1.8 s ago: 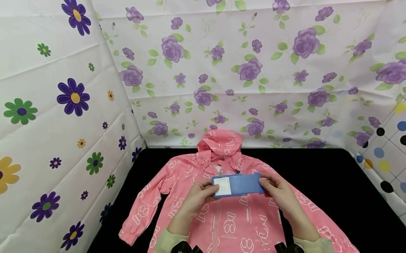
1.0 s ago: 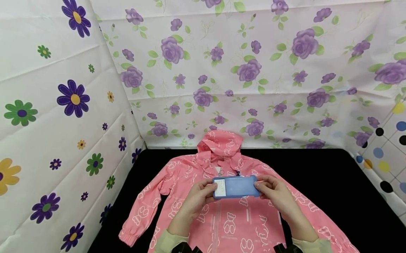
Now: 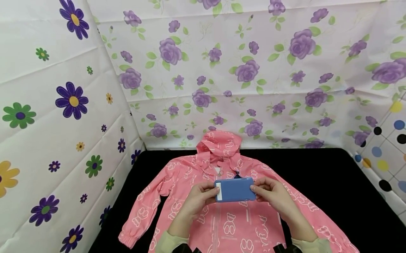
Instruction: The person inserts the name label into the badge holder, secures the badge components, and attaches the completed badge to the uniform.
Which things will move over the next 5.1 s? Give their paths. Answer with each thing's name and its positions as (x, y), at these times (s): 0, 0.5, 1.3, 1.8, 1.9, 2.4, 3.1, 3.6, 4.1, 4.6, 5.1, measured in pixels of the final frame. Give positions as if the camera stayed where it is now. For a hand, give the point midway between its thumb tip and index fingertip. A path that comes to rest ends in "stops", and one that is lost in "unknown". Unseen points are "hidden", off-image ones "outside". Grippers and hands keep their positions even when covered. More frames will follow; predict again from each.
right hand: (248, 184) (248, 184) (248, 184) (248, 184) (248, 185) (247, 189) (244, 190) stops

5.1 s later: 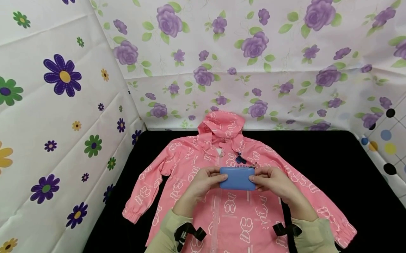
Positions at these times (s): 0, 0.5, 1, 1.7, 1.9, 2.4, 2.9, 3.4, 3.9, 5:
blue badge holder with clip: (237, 179) (234, 176) (232, 174) (229, 170) (227, 169) (223, 166) (223, 166) (224, 167) stops
left hand: (224, 173) (221, 171) (220, 169) (216, 166) (214, 165) (210, 163) (211, 164) stops
right hand: (247, 176) (255, 162) (257, 163) (254, 162) (251, 162) (246, 167) (247, 168) (248, 164) (252, 159) (251, 161)

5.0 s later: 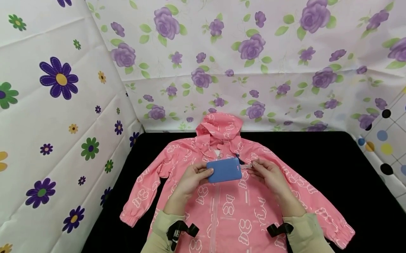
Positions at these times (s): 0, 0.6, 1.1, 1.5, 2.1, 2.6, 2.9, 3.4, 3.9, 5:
blue badge holder with clip: (224, 170) (225, 170) (225, 171) (225, 172) (225, 171) (226, 172) (226, 172) (226, 172) (225, 174) (230, 184)
left hand: (211, 167) (212, 168) (212, 169) (212, 168) (212, 168) (213, 169) (213, 169) (213, 169) (212, 166) (225, 172)
right hand: (249, 162) (249, 162) (249, 162) (249, 162) (247, 163) (246, 163) (246, 163) (245, 164) (243, 166) (239, 169)

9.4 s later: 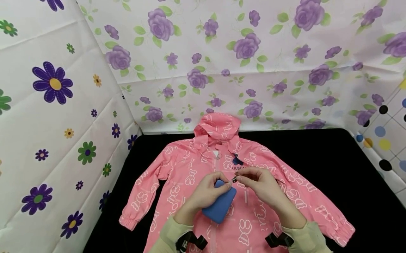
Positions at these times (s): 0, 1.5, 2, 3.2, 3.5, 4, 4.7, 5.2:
blue badge holder with clip: (219, 202) (221, 202) (223, 202) (224, 195) (224, 197) (226, 197) (233, 197) (239, 194)
left hand: (228, 183) (230, 186) (231, 185) (224, 175) (226, 179) (227, 181) (226, 185) (230, 181)
right hand: (233, 174) (235, 171) (235, 175) (238, 167) (238, 168) (237, 165) (239, 163) (241, 163)

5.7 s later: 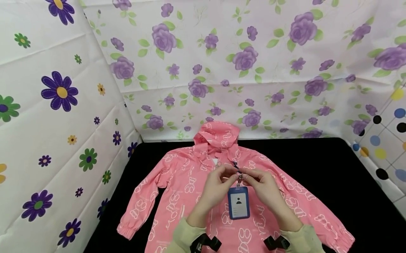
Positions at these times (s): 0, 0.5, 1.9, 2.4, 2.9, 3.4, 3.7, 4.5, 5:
blue badge holder with clip: (239, 202) (239, 204) (238, 209) (234, 210) (234, 210) (233, 208) (234, 205) (236, 202) (236, 199)
left hand: (235, 172) (234, 171) (231, 175) (227, 179) (230, 177) (230, 173) (229, 170) stops

